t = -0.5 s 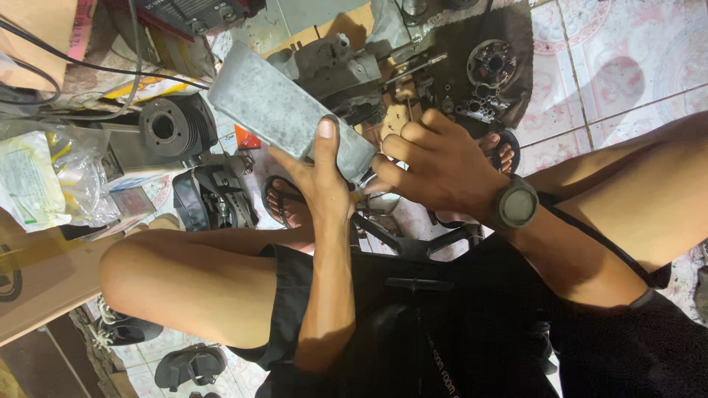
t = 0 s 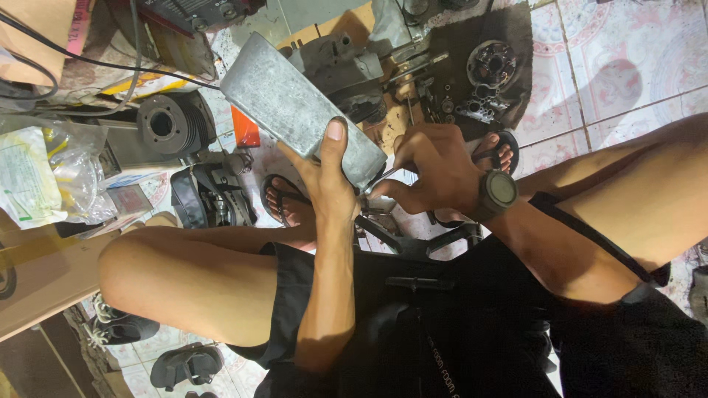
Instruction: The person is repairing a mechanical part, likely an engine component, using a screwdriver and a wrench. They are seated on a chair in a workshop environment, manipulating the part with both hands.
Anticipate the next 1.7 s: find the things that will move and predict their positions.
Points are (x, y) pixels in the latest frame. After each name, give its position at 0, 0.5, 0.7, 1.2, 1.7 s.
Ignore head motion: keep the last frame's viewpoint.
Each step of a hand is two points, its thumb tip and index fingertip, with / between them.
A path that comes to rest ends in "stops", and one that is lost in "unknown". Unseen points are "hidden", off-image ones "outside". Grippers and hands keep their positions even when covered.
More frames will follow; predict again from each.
grey rectangular metal engine cover: (301, 108) (289, 111) (295, 105) (301, 102) (286, 106)
thin metal hand tool: (383, 177) (377, 178) (376, 179) (380, 176) (368, 180)
left hand: (346, 126)/(281, 136) (330, 122)/(274, 138) (346, 117)/(279, 128) (351, 123)/(279, 127) (347, 133)/(259, 128)

